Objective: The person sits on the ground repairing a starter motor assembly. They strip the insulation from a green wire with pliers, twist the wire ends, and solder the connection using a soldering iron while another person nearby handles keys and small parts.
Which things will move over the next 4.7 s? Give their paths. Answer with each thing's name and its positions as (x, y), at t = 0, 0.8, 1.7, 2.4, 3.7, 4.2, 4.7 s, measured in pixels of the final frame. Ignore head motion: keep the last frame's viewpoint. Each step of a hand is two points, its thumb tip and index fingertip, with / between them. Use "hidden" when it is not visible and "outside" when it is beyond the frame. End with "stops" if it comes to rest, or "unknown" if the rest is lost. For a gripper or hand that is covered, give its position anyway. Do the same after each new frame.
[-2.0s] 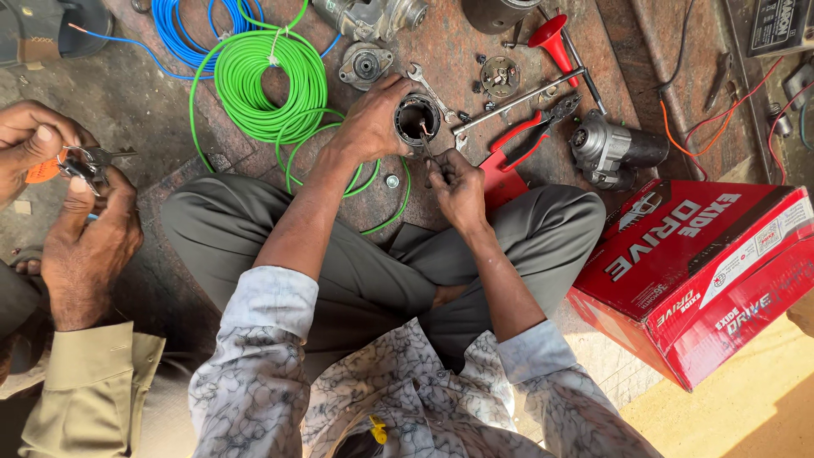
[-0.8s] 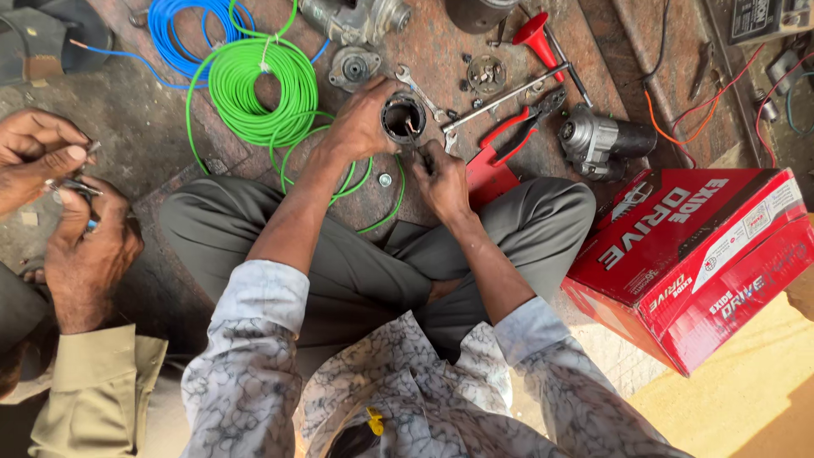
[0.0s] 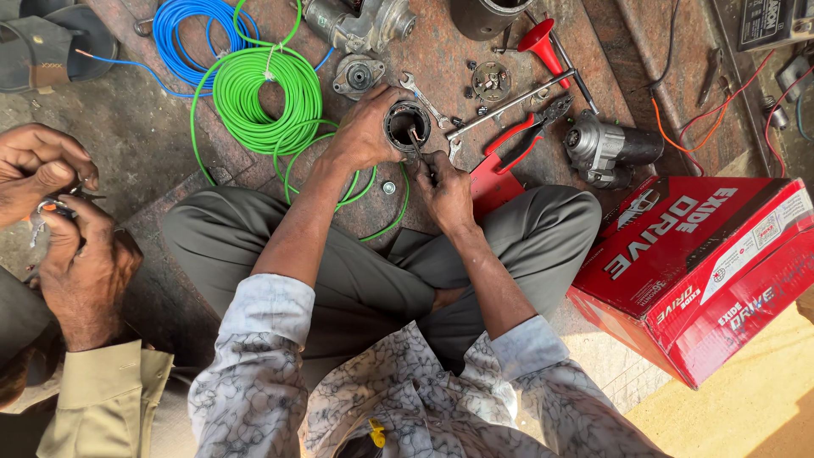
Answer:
dark narrow hacksaw blade: (420, 155) (415, 156) (416, 154) (412, 151) (463, 150) (473, 172) (473, 172)
left hand: (404, 159)/(409, 97) (398, 155)/(404, 93) (395, 154)/(400, 90) (394, 149)/(401, 92) (409, 184)/(388, 182) (420, 190)/(416, 184) (378, 155)/(370, 135)
right hand: (420, 170)/(427, 164) (417, 176)/(428, 166) (422, 171)/(428, 165) (410, 165)/(421, 161) (476, 160)/(493, 146) (417, 182)/(411, 174) (412, 170)/(410, 162)

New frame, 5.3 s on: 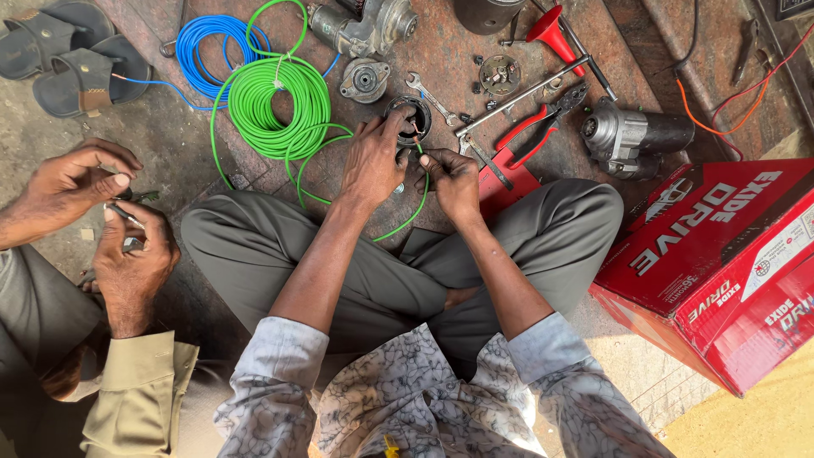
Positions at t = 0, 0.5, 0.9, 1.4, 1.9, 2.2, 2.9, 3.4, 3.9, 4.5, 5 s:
left hand: (402, 160)/(408, 110) (404, 157)/(404, 103) (404, 152)/(413, 109) (402, 159)/(396, 102) (410, 139)/(384, 88) (410, 135)/(391, 95) (412, 140)/(395, 108) (397, 133)/(397, 69) (398, 163)/(403, 88) (390, 166)/(405, 89) (397, 167)/(407, 90)

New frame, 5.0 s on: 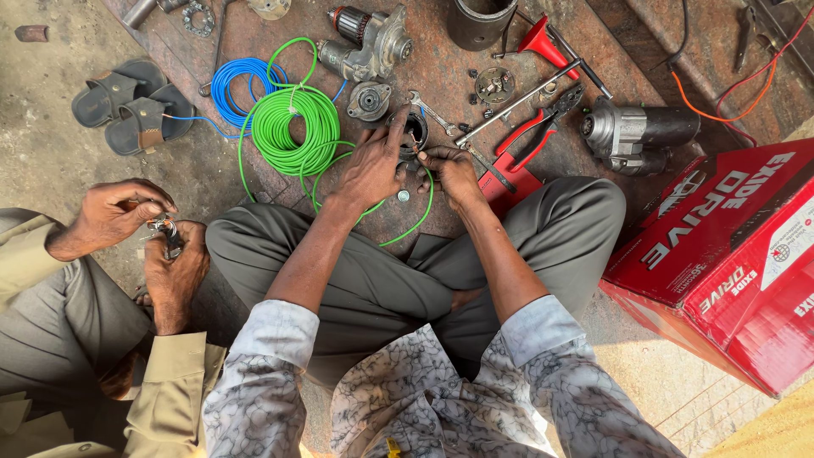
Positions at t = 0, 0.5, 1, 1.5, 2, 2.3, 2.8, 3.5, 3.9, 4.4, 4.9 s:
left hand: (400, 175)/(402, 102) (397, 172)/(393, 105) (401, 177)/(402, 108) (386, 166)/(374, 107) (414, 199)/(411, 180) (433, 207)/(427, 191) (425, 205)/(422, 200) (407, 146)/(409, 146) (403, 145)/(407, 148) (388, 138)/(391, 145) (393, 145)/(395, 145)
right hand: (420, 153)/(416, 157) (419, 153)/(415, 157) (419, 154)/(416, 159) (420, 153)/(416, 158) (420, 172)/(417, 168) (429, 182)/(423, 176) (456, 162)/(449, 170) outside outside outside outside

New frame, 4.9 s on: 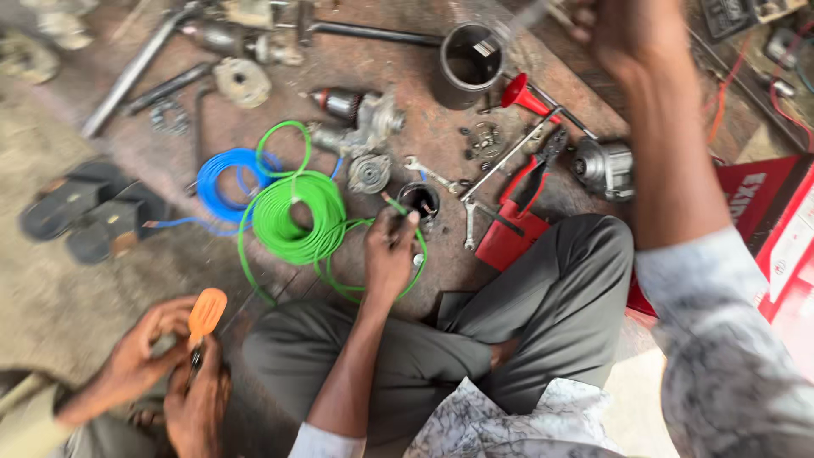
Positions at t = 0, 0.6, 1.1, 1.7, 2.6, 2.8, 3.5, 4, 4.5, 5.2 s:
red-handled soldering iron: (541, 13) (537, 158) (556, 155) (532, 174) (553, 186) (551, 192) (510, 165) (464, 155) (459, 181) (459, 181)
small solder tube with blue cap: hidden hidden hidden hidden outside outside (357, 195) (366, 240) (402, 236) (426, 249)
left hand: (415, 220)/(413, 217) (458, 258)/(444, 233) (449, 259)/(444, 256) (445, 248)/(436, 241) outside outside (364, 187)/(337, 185) (373, 228)/(348, 225) (414, 240)/(401, 235) (426, 235)/(420, 225)
right hand: outside/(611, 5) (567, 155)/(550, 153) (593, 159)/(572, 157) (561, 182)/(556, 177) (584, 193)/(570, 185) (581, 199)/(565, 190) (535, 174)/(530, 170) (475, 160)/(478, 153) (450, 244)/(445, 228) (439, 203)/(444, 209)

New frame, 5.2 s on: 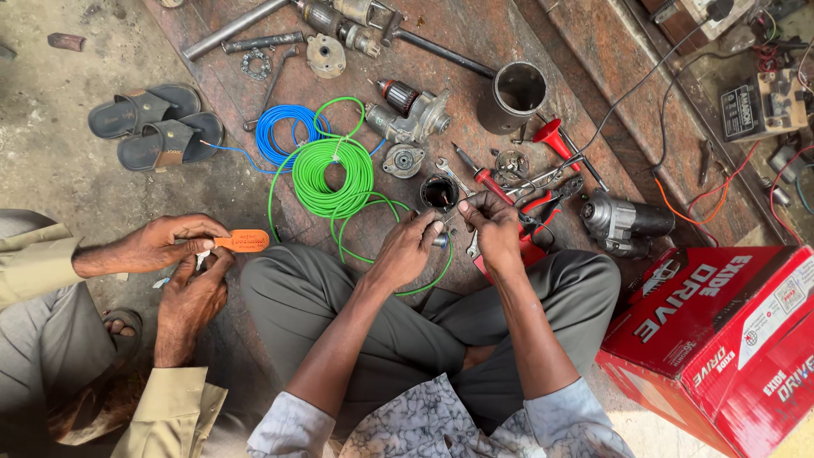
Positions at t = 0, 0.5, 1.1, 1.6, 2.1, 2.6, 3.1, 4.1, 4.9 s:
small solder tube with blue cap: (436, 238) (347, 114) (371, 141) (371, 162) (371, 184) hidden hidden hidden hidden
small round tin of yellow flux: hidden hidden outside (381, 120) (428, 273) (423, 269) (424, 273) (439, 254) (439, 249)
flat silver cutter blade: (429, 222) (429, 222) (429, 222) (429, 222) (429, 222) (419, 229) (455, 231) (461, 251) (458, 238)
left hand: (440, 225)/(437, 217) (344, 117)/(339, 117) (359, 135)/(356, 136) (358, 136)/(347, 137) (372, 147)/(366, 175) (405, 256)/(395, 229) (412, 275)/(429, 257) (440, 268)/(427, 240) (442, 268)/(428, 237)
right hand: (458, 205)/(461, 211) (442, 47)/(447, 44) outside unknown

